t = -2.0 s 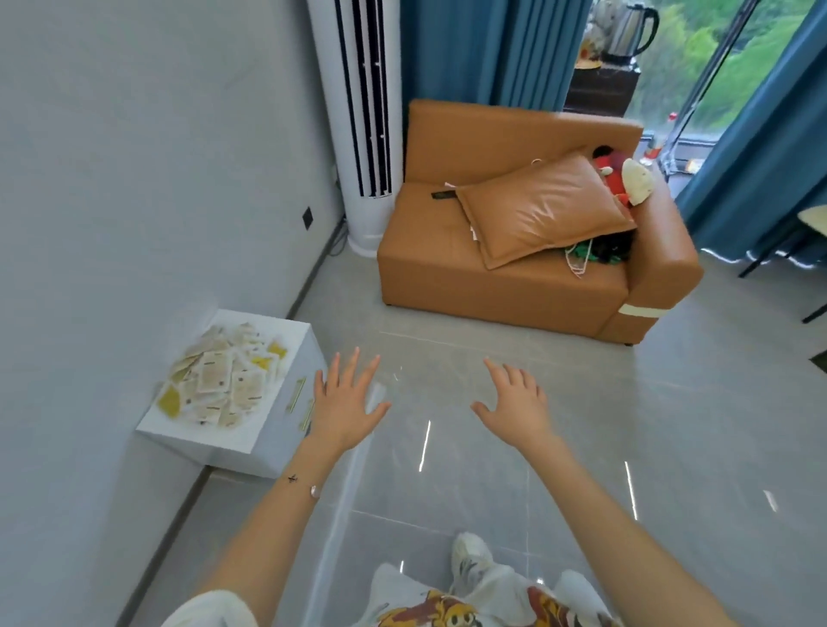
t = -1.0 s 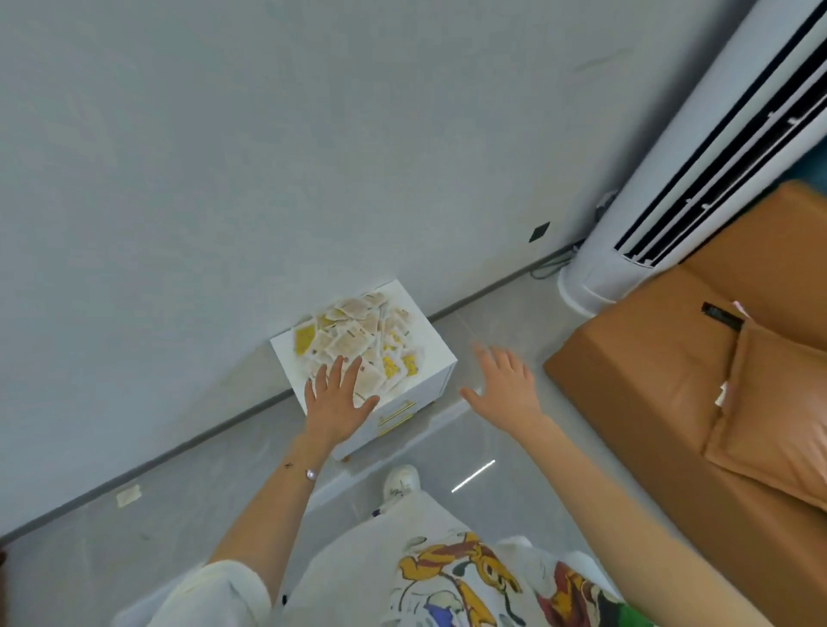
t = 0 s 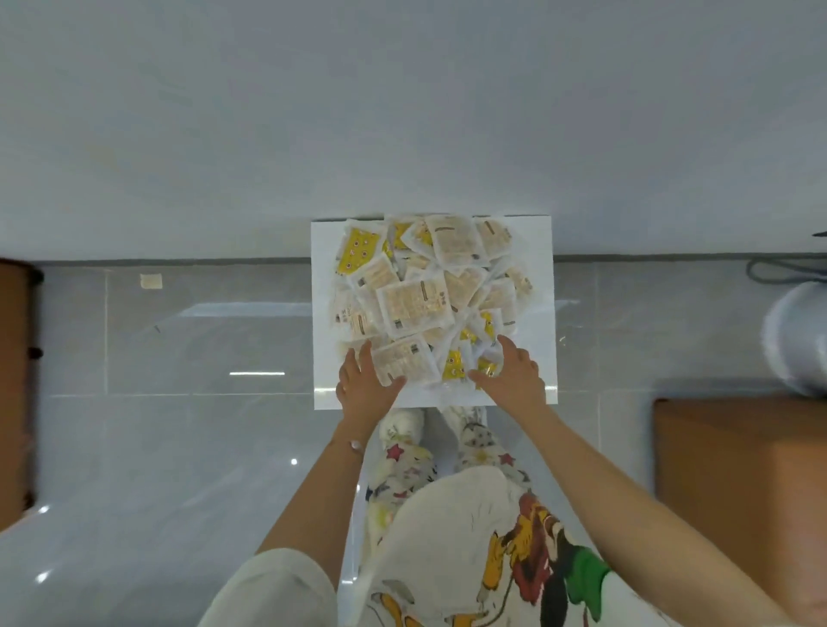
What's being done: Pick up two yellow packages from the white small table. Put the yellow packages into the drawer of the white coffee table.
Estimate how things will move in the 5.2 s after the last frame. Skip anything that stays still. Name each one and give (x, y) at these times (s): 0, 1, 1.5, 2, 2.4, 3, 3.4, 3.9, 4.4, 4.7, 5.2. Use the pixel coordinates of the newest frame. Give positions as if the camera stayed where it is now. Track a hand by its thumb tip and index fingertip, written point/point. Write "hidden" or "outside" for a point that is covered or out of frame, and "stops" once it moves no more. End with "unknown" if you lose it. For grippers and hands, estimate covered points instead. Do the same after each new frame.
pair of packets, printed backs showing: (402, 359) (397, 364) (392, 365) (392, 365) (394, 367) (346, 400) (185, 539) outside outside outside outside
pair of yellow patterned packets: (463, 359) (469, 350) (497, 356) (495, 360) (500, 365) (466, 357) (301, 414) outside outside outside outside
left hand: (404, 376)/(363, 343) (395, 379)/(347, 340) (384, 373)/(338, 349) (379, 366)/(353, 365) (378, 369)/(356, 367) (334, 410)/(322, 398) (141, 579)/(115, 572) outside outside outside outside
right hand: (468, 372)/(500, 337) (486, 346)/(498, 353) (518, 357)/(532, 358) (511, 368)/(513, 356) (519, 369)/(522, 356) (488, 347)/(484, 328) (302, 414)/(292, 382) outside outside outside outside

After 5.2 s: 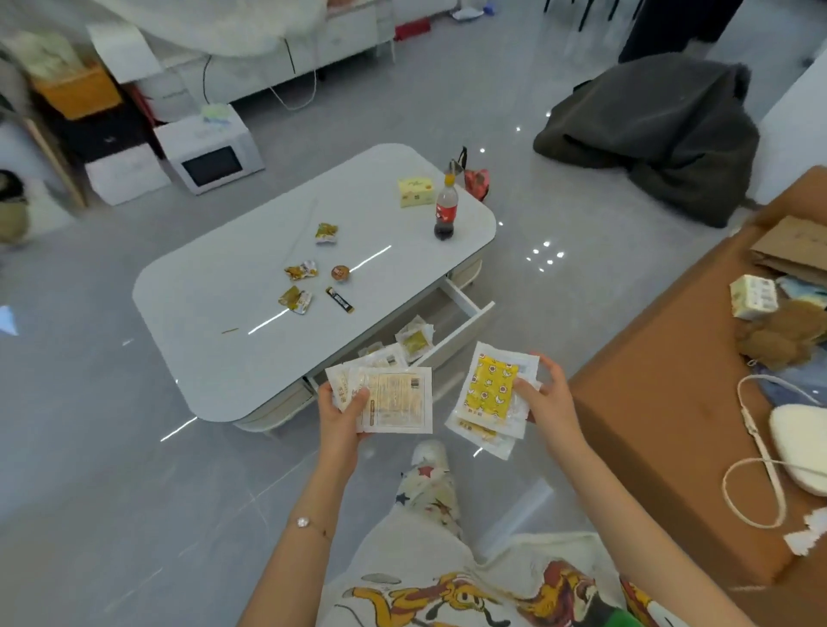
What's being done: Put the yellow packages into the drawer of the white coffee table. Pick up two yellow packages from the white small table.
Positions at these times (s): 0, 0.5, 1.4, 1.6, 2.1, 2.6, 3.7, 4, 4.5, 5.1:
pair of packets, printed backs showing: (384, 393) (362, 346) (363, 383) stops
pair of yellow patterned packets: (492, 393) (460, 311) (403, 348) stops
left hand: (364, 391)/(346, 379) (347, 344)/(336, 342) (352, 386)/(346, 388) (349, 381)/(335, 382) (321, 338)/(292, 334) (158, 439)/(80, 473) outside outside outside outside
right hand: (515, 381)/(530, 358) (476, 304)/(482, 289) (411, 344)/(407, 336) (406, 339)/(409, 329) (351, 301)/(341, 281) (214, 349)/(165, 320) outside unknown

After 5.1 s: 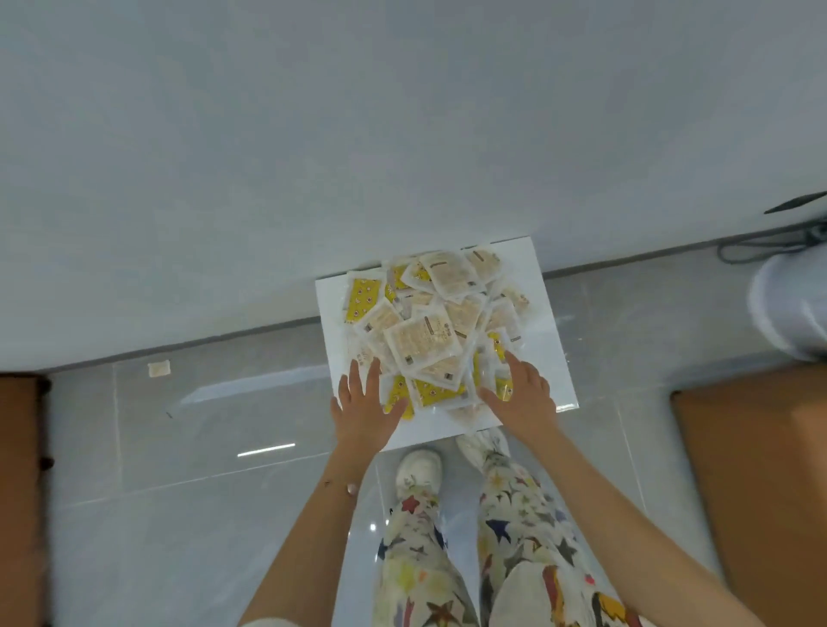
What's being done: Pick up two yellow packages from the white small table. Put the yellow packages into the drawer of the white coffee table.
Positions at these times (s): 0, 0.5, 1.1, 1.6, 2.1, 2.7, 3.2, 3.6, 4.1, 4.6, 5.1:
pair of packets, printed backs showing: (419, 339) (419, 333) (403, 335) (407, 347) (375, 383) outside outside outside outside outside outside
pair of yellow patterned packets: (492, 366) (492, 366) (491, 367) (507, 362) (517, 341) (230, 595) outside outside outside outside outside
left hand: (405, 396)/(372, 359) (431, 337)/(379, 320) (408, 343)/(369, 340) (409, 351)/(381, 343) (371, 393)/(349, 386) outside outside outside outside outside outside
right hand: (478, 388)/(508, 351) (460, 376)/(492, 336) (499, 361)/(501, 369) (530, 353)/(527, 342) (541, 336)/(537, 325) (231, 569)/(210, 548) outside outside outside outside outside

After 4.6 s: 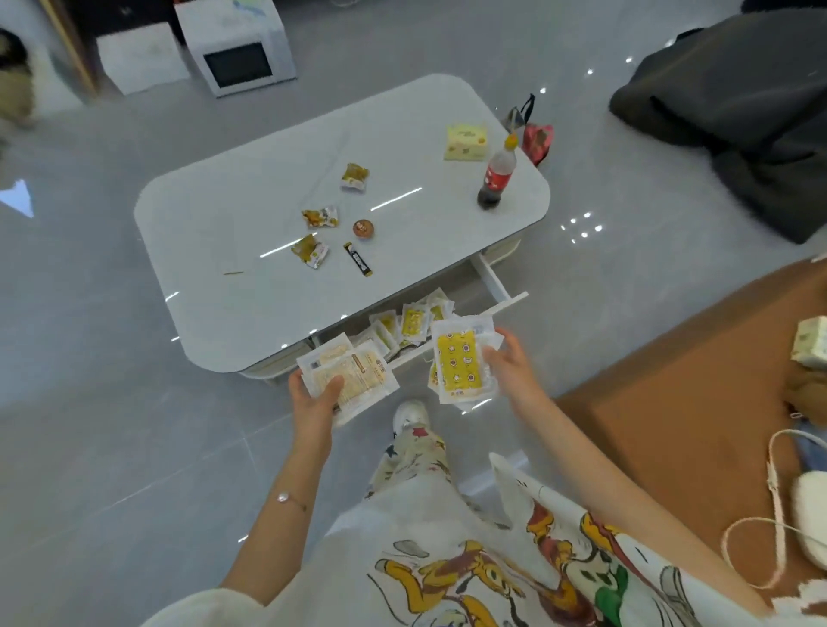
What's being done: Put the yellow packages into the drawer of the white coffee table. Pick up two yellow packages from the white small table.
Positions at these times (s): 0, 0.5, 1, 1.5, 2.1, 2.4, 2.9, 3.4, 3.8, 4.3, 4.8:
pair of packets, printed backs showing: (350, 375) (360, 347) stops
pair of yellow patterned packets: (460, 361) (417, 319) (404, 324) stops
left hand: (340, 380)/(316, 366) (357, 351)/(350, 347) (357, 353)/(350, 352) (352, 318)/(328, 317) (232, 389)/(155, 394) outside outside outside outside outside outside
right hand: (485, 350)/(487, 330) (431, 312)/(425, 306) (414, 323)/(409, 320) (402, 278)/(406, 268) (272, 310)/(233, 266) (94, 504)/(16, 469) outside outside outside outside outside

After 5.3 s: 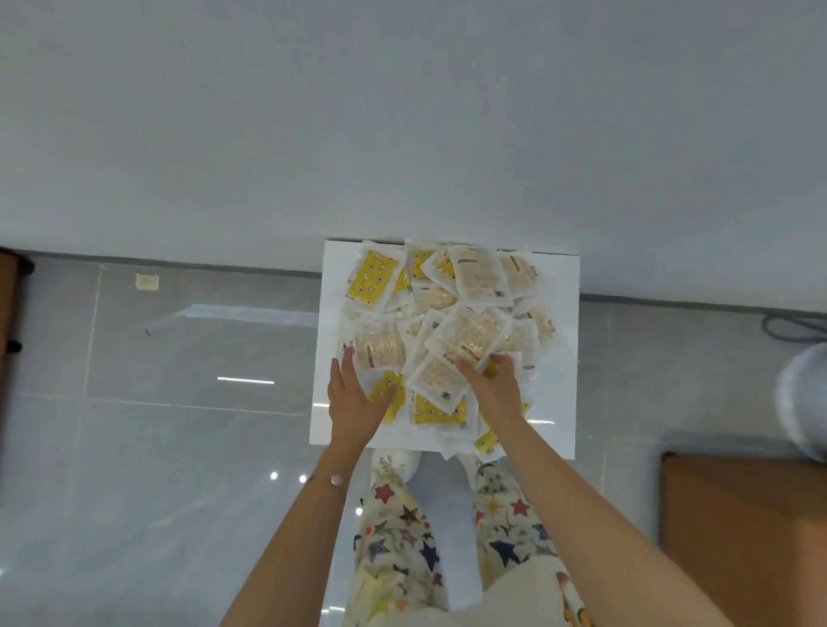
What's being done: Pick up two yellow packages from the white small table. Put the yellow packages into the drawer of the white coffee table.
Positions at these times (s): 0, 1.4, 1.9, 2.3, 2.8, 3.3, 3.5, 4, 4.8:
stacked packets with beige printed backs: (375, 343) (380, 345) (383, 348) (324, 383) outside outside outside outside outside
two overlapping beige-backed packets: (459, 350) (498, 366) (500, 363) (461, 374) (193, 504) outside outside outside outside
left hand: (401, 383)/(350, 349) (387, 359)/(353, 344) (383, 357)/(363, 350) (321, 399)/(294, 384) outside outside outside outside outside
right hand: (457, 360)/(485, 357) (502, 382)/(507, 371) (503, 379)/(507, 367) (474, 394)/(475, 368) (187, 572)/(185, 486) outside outside outside outside

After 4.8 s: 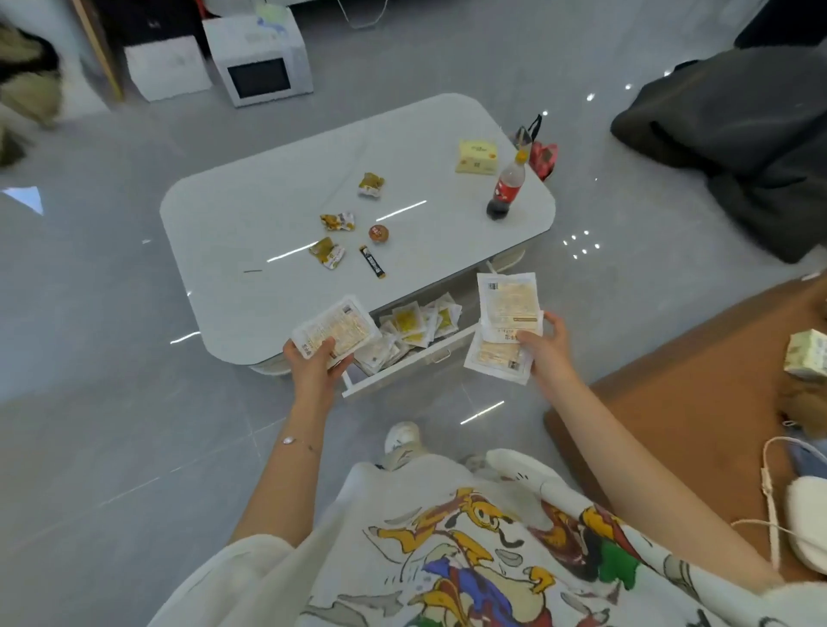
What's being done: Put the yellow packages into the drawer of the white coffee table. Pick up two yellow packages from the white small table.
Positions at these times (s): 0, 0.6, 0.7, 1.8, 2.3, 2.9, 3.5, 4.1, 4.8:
stacked packets with beige printed backs: (336, 332) (353, 352) (361, 347) (374, 347) (374, 347) hidden hidden hidden hidden
two overlapping beige-backed packets: (505, 324) (432, 318) (424, 320) (409, 326) (409, 326) hidden hidden hidden hidden
left hand: (333, 342)/(308, 335) (353, 357)/(339, 354) (362, 351)/(352, 350) (325, 329)/(285, 320) (221, 443)/(141, 458) outside outside outside outside
right hand: (516, 335)/(537, 313) (441, 322)/(446, 305) (431, 323)/(436, 308) (378, 282)/(369, 251) (248, 357)/(204, 318) outside outside unknown

